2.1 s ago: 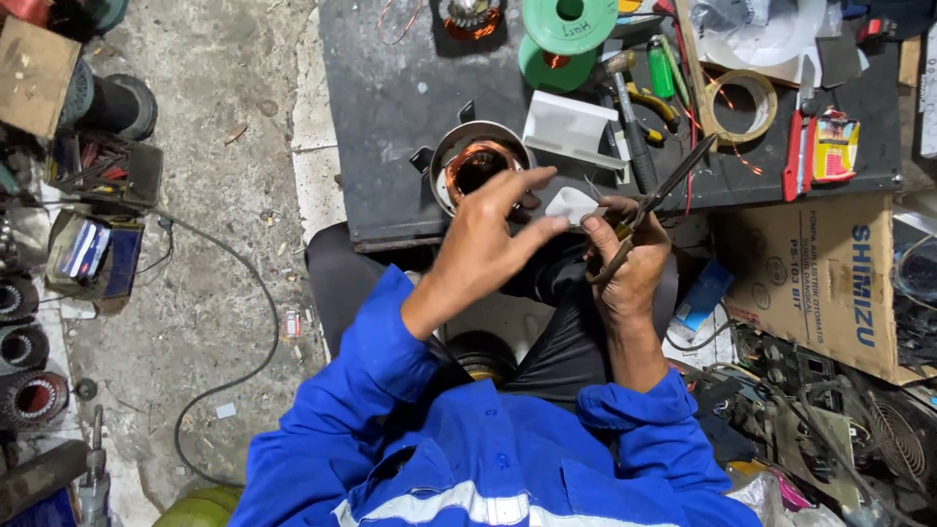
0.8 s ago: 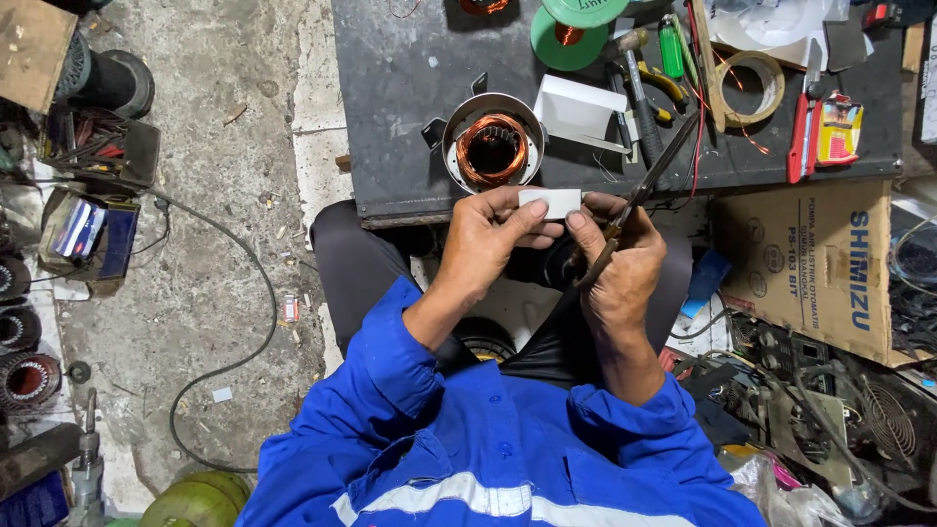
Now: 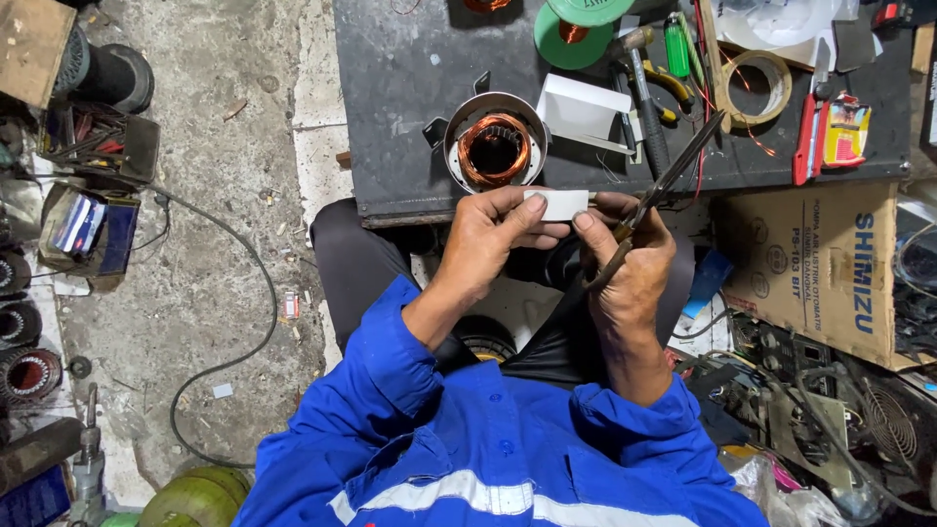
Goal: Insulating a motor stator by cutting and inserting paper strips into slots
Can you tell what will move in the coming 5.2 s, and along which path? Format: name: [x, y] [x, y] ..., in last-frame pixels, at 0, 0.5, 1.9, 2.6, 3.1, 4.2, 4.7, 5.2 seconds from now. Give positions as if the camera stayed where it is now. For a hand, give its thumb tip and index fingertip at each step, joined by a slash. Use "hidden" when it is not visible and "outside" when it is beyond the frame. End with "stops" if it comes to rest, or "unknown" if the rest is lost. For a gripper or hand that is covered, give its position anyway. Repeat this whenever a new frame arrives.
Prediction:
small white insulation paper piece: [556, 205] [559, 206] [529, 176] [529, 179] [530, 182] [538, 196] [539, 200] [539, 205]
large metal scissors: [644, 208] [643, 207] [565, 249] [564, 249] [563, 253] [573, 256] stops
left hand: [544, 194]/[554, 190] [541, 194]/[553, 192] [532, 181]/[525, 171] [534, 184]/[525, 174] [533, 187]/[525, 175] [534, 191]/[535, 184] [536, 195]/[539, 186] [540, 200]/[543, 190]
right hand: [578, 211]/[603, 197] [576, 214]/[602, 197] [542, 266]/[567, 276] [537, 263]/[572, 287] [535, 267]/[571, 289] [547, 263]/[584, 286] [545, 271]/[584, 289] [550, 276]/[583, 289]

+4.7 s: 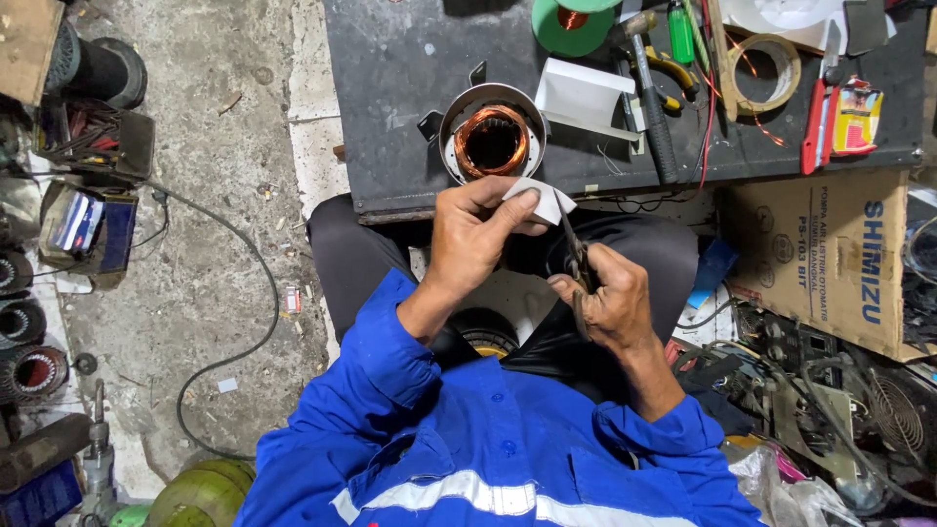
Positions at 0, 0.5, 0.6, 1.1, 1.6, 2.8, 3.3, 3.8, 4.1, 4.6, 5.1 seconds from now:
small white insulation paper piece: [539, 199] [538, 205] [541, 209] [543, 204] [543, 213] [551, 251] [547, 254] [544, 266] [554, 228] [560, 221] [555, 220]
large metal scissors: [575, 258] [575, 257] [576, 256] [579, 255] [574, 257] [582, 272] [578, 277] [575, 294] [607, 278] [624, 237] [629, 227]
left hand: [535, 194]/[538, 185] [539, 199]/[543, 189] [542, 203]/[545, 194] [539, 196]/[544, 187] [541, 200]/[545, 192] [559, 238]/[561, 238] [561, 243]/[562, 245] [557, 258]/[554, 260] [558, 215]/[560, 211] [563, 215]/[563, 203] [554, 219]/[554, 204]
right hand: [546, 271]/[586, 288] [551, 276]/[584, 287] [551, 276]/[583, 285] [554, 271]/[589, 287] [552, 272]/[591, 290] [557, 289]/[598, 299] [558, 298]/[593, 306] [552, 310]/[585, 319] [572, 283]/[573, 289] [569, 245]/[572, 245] [574, 233]/[573, 233]

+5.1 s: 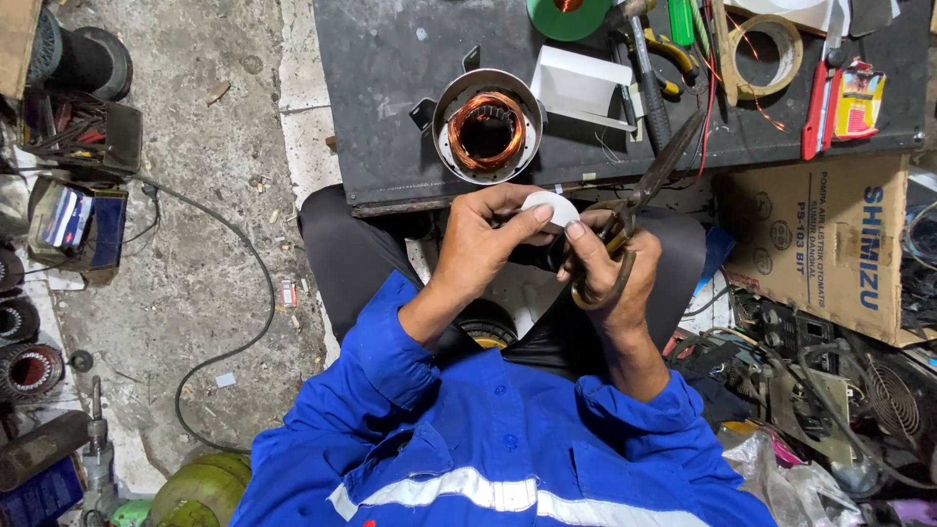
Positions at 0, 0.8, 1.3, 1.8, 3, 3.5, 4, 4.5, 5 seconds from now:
small white insulation paper piece: [552, 209] [554, 215] [554, 203] [546, 209] [524, 202] [525, 204] [527, 208] [536, 219] [539, 227]
large metal scissors: [628, 215] [620, 220] [619, 221] [607, 227] [567, 253] stops
left hand: [551, 209]/[551, 193] [555, 212]/[554, 199] [542, 196]/[546, 189] [544, 203]/[543, 208] [525, 190]/[524, 192] [523, 193]/[522, 190] [526, 197]/[526, 192] [537, 206]/[535, 200] [542, 213]/[539, 207]
right hand: [572, 223]/[571, 222] [565, 233]/[569, 235] [563, 226]/[562, 230] [553, 230]/[557, 232] [543, 270]/[579, 283] [542, 270]/[578, 285] [544, 268]/[583, 286] [547, 271]/[583, 285] [548, 274]/[588, 285]

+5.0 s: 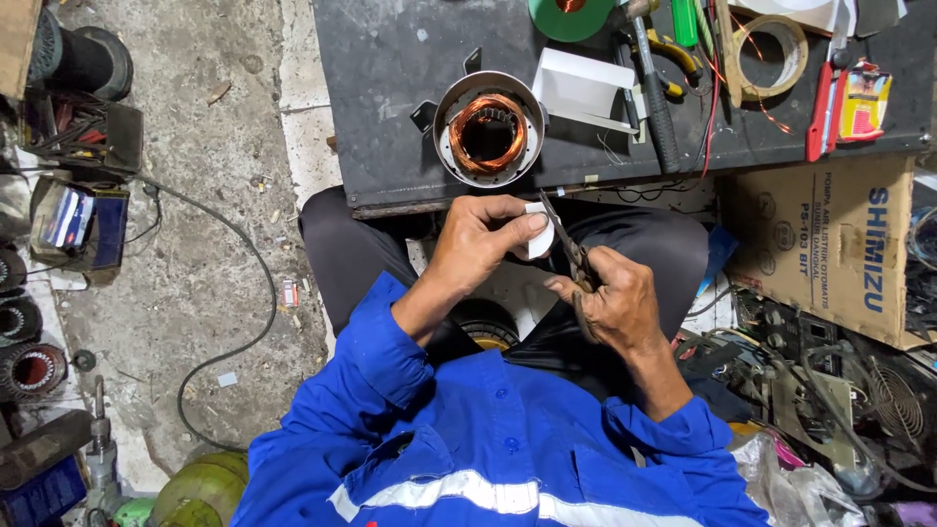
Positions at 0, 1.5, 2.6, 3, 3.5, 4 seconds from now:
small white insulation paper piece: [539, 231] [519, 243] [452, 185] [486, 187] [527, 56] [524, 69]
large metal scissors: [572, 256] [610, 234] [688, 78] stops
large folded white insulation sheet: [584, 89] [584, 89] [584, 89] [584, 89] [584, 89] [587, 61]
left hand: [542, 218]/[539, 211] [524, 240]/[524, 235] [449, 180]/[450, 169] [486, 185]/[476, 163] [415, 137]/[400, 105] [436, 133]/[417, 105]
right hand: [549, 278]/[589, 289] [581, 256]/[612, 262] [690, 88]/[704, 86] [500, 183]/[500, 166] [539, 56]/[531, 59] [536, 64]/[532, 70]

